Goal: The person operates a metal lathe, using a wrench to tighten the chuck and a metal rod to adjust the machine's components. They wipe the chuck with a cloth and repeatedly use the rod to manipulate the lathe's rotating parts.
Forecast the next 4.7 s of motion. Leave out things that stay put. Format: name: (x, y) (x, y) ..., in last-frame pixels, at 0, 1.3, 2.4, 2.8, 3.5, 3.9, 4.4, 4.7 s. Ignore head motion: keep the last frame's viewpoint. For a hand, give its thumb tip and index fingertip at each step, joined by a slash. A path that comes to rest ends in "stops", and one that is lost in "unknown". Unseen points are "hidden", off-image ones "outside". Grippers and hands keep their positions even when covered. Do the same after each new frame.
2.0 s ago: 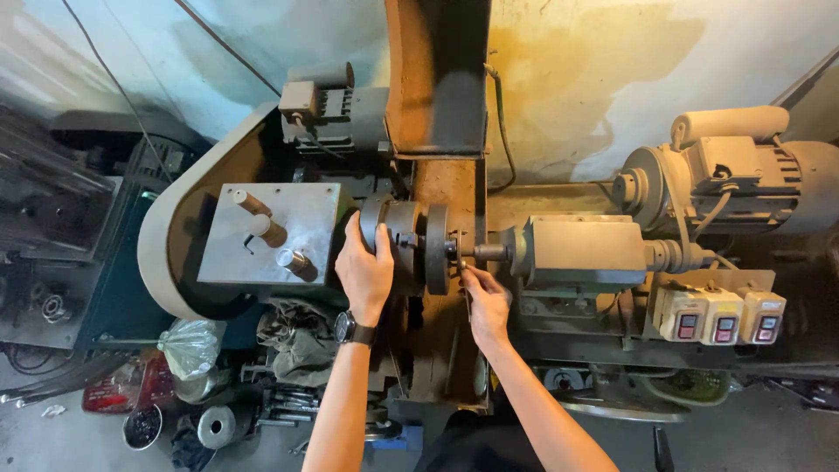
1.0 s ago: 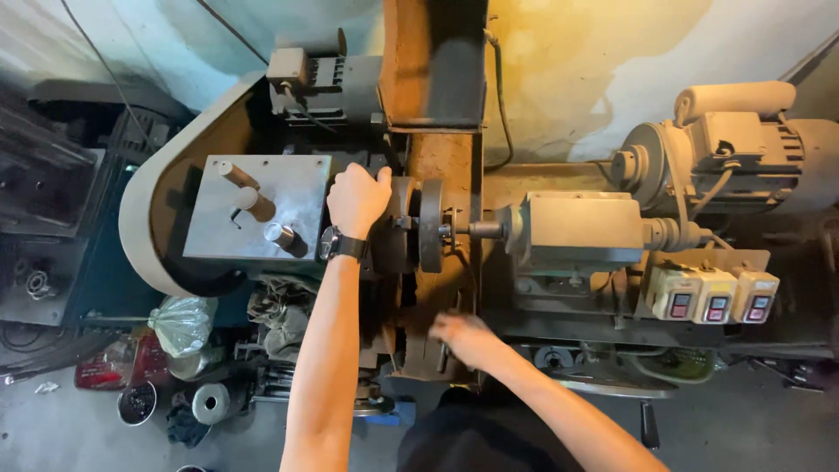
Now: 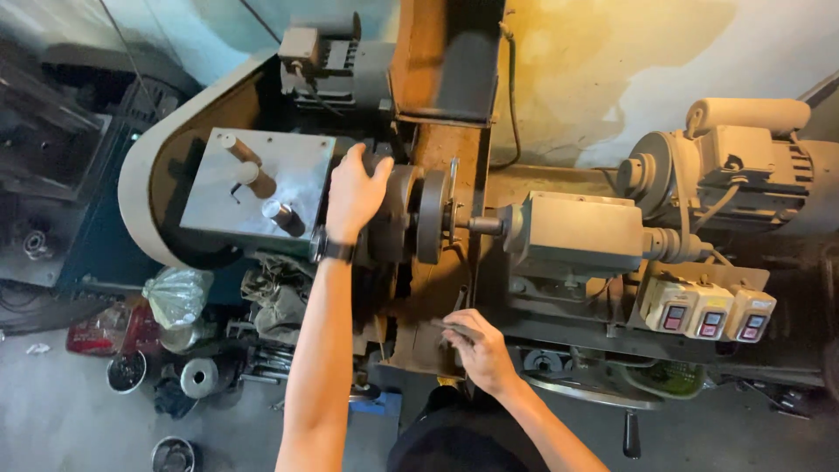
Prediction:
metal rod: (458, 329) (397, 354) (533, 185) (534, 189) (604, 240) (395, 372) (424, 352) (544, 199)
small metal handwheel with crank: (359, 389) (349, 388) (363, 386) (363, 386) (342, 363) (341, 385) (344, 383) (363, 381)
left hand: (383, 161)/(364, 146) (328, 372)/(315, 384) (377, 213)/(354, 190) (383, 181)/(365, 161) (341, 348)/(329, 340) (332, 377)/(295, 382) (329, 369)/(305, 379) (378, 257)/(364, 234)
right hand: (449, 332)/(447, 323) (392, 361)/(389, 358) (518, 187)/(523, 179) (518, 189)/(521, 182) (591, 229)/(592, 222) (387, 380)/(383, 370) (421, 359)/(413, 348) (530, 204)/(535, 193)

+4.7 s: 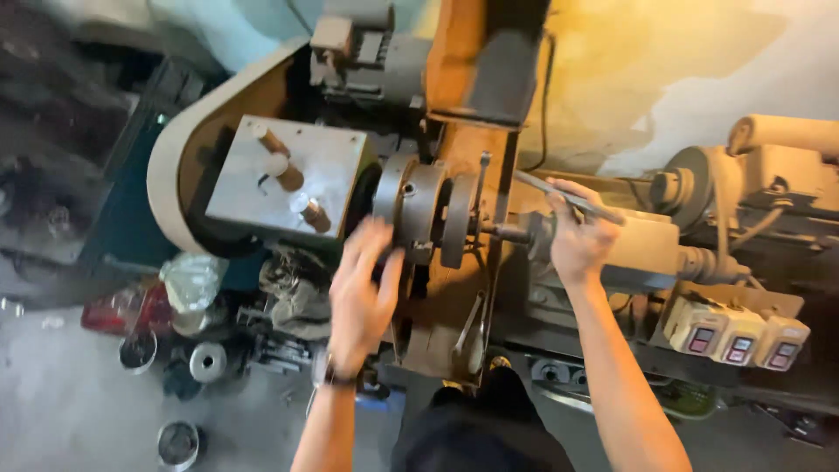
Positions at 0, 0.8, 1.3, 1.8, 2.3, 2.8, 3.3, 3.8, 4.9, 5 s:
metal rod: (569, 198) (550, 195) (551, 195) (549, 196) (556, 190) (489, 145) (556, 127) (568, 166) (455, 350) (428, 362)
small metal handwheel with crank: (362, 388) (362, 388) (362, 388) (362, 388) (362, 388) (362, 388) (362, 388) (362, 388) (362, 388) (334, 359)
left hand: (393, 253)/(380, 229) (393, 276)/(366, 250) (405, 183)/(382, 176) (394, 245)/(364, 221) (400, 198)/(378, 177) (416, 159)/(389, 173) (415, 162)/(387, 168) (401, 285)/(368, 260) (305, 366)/(297, 365) (313, 366)/(311, 374)
right hand: (553, 202)/(558, 191) (534, 193)/(543, 190) (536, 192)/(545, 187) (534, 193)/(545, 190) (544, 186)/(551, 183) (478, 146)/(484, 161) (538, 128)/(538, 135) (555, 164)/(557, 167) (488, 349)/(445, 347) (439, 358)/(418, 357)

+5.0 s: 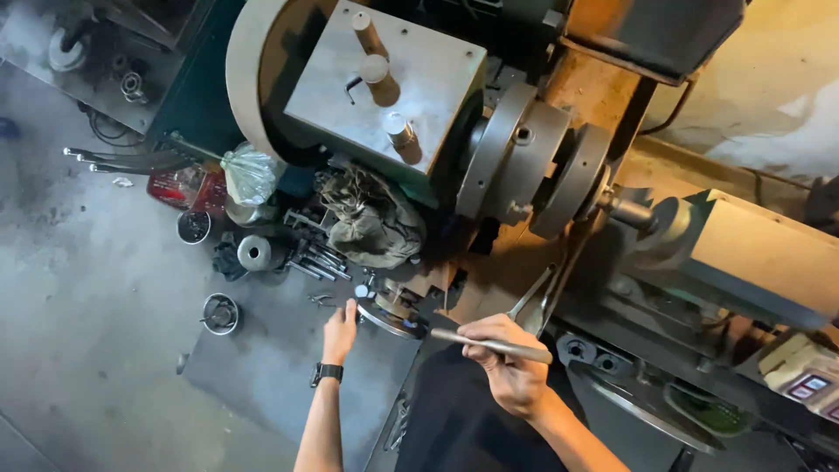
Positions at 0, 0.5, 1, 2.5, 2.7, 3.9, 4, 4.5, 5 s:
metal rod: (490, 345) (481, 359) (495, 358) (491, 350) (491, 351) (495, 361) (496, 364) (772, 195) (726, 176)
small metal handwheel with crank: (389, 319) (386, 327) (394, 318) (392, 320) (392, 319) (393, 321) (389, 324) (407, 338) (407, 338)
left hand: (350, 300)/(347, 307) (371, 335)/(372, 328) (380, 331)/(378, 330) (371, 302)/(350, 297) (368, 293)/(360, 294) (370, 296)/(365, 307) (355, 288)/(355, 304) (496, 167)/(492, 138) (494, 152)/(475, 125)
right hand: (504, 344)/(479, 336) (466, 358)/(463, 349) (473, 359)/(471, 348) (473, 352)/(472, 341) (472, 352)/(472, 343) (476, 365)/(477, 353) (482, 366)/(482, 354) (762, 189)/(755, 180) (714, 166)/(705, 167)

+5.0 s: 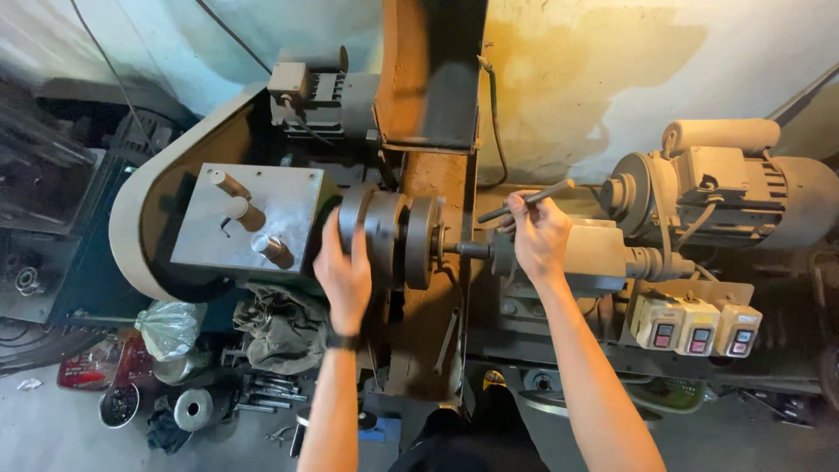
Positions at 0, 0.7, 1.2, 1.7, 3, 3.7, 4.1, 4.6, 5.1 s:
metal rod: (526, 201) (529, 201) (543, 308) (436, 389) (510, 218) (514, 217) (520, 212) (554, 208) (456, 170)
small metal handwheel with crank: (362, 420) (362, 420) (362, 420) (348, 413) (312, 421) stops
left hand: (362, 228)/(342, 212) (369, 215)/(346, 205) (324, 388)/(315, 383) (331, 400)/(314, 410) (367, 282)/(339, 267) (365, 250)/(339, 227) (347, 263)/(330, 245) (364, 251)/(339, 228) (375, 194)/(357, 193)
right hand: (514, 196)/(512, 198) (517, 197)/(514, 200) (544, 297)/(532, 297) (430, 392)/(422, 393) (491, 216)/(500, 213) (496, 216)/(504, 212) (503, 209)/(509, 207) (541, 201)/(539, 199) (451, 166)/(455, 178)

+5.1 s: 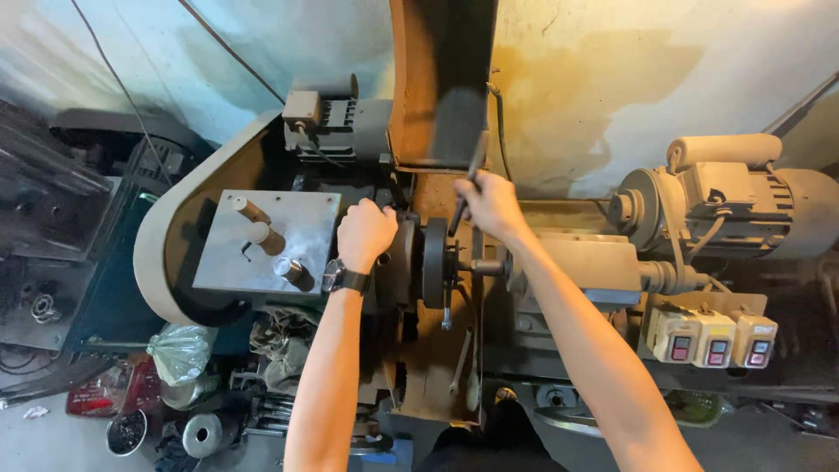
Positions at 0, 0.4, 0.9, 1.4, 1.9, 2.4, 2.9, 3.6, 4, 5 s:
metal rod: (468, 184) (458, 189) (536, 197) (528, 200) (529, 201) (532, 198) (533, 200) (544, 200) (531, 351) (465, 397)
small metal handwheel with crank: (367, 442) (367, 442) (367, 442) (367, 442) (367, 442) (367, 442) (367, 442) (367, 442) (353, 423) (358, 424)
left hand: (388, 209)/(369, 208) (395, 205)/(372, 216) (386, 227)/(368, 223) (382, 265)/(354, 248) (382, 295)/(356, 277) (393, 208)/(370, 199) (387, 313)/(359, 294) (382, 310)/(359, 293) (330, 409)/(314, 412) (341, 413)/(323, 425)
right hand: (464, 179)/(467, 191) (445, 194)/(455, 210) (521, 193)/(520, 200) (514, 199)/(513, 205) (516, 199)/(514, 206) (519, 195)/(516, 203) (519, 196)/(518, 203) (533, 195)/(529, 206) (522, 343)/(510, 344) (455, 401)/(446, 398)

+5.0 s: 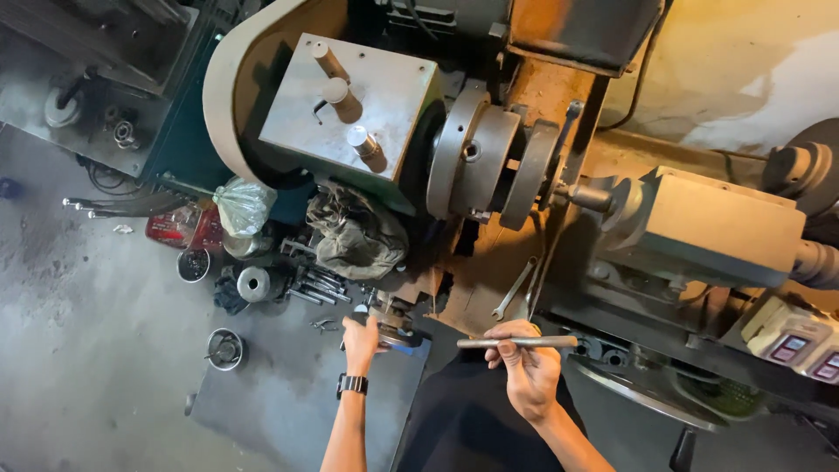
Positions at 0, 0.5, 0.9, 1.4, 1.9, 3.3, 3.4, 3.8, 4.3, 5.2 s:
metal rod: (516, 342) (714, 156) (694, 148) (684, 147) (681, 149) (701, 160) (698, 197) (495, 333) (488, 343) (475, 345)
round lathe chuck with clamped workpiece: (488, 160) (501, 174) (489, 171) (491, 169) (482, 173) stops
small metal handwheel with crank: (391, 333) (491, 416) (491, 416) (491, 416) (491, 416) (491, 416) (491, 416) (382, 345) (376, 344) (379, 334)
left hand: (373, 317)/(354, 323) (474, 158)/(457, 125) (472, 132)/(448, 118) (440, 217)/(406, 195) (477, 113)/(448, 107) (441, 210)/(415, 183) (416, 243)/(400, 222) (345, 322)/(338, 328) (369, 347)/(369, 345) (406, 345)/(406, 337)
right hand: (505, 343)/(495, 337) (706, 142)/(689, 146) (685, 137)/(669, 146) (672, 135)/(659, 144) (668, 136)/(654, 150) (694, 151)/(675, 159) (689, 191)/(670, 193) (485, 333)/(477, 336) (477, 344)/(470, 349) (458, 347)/(453, 350)

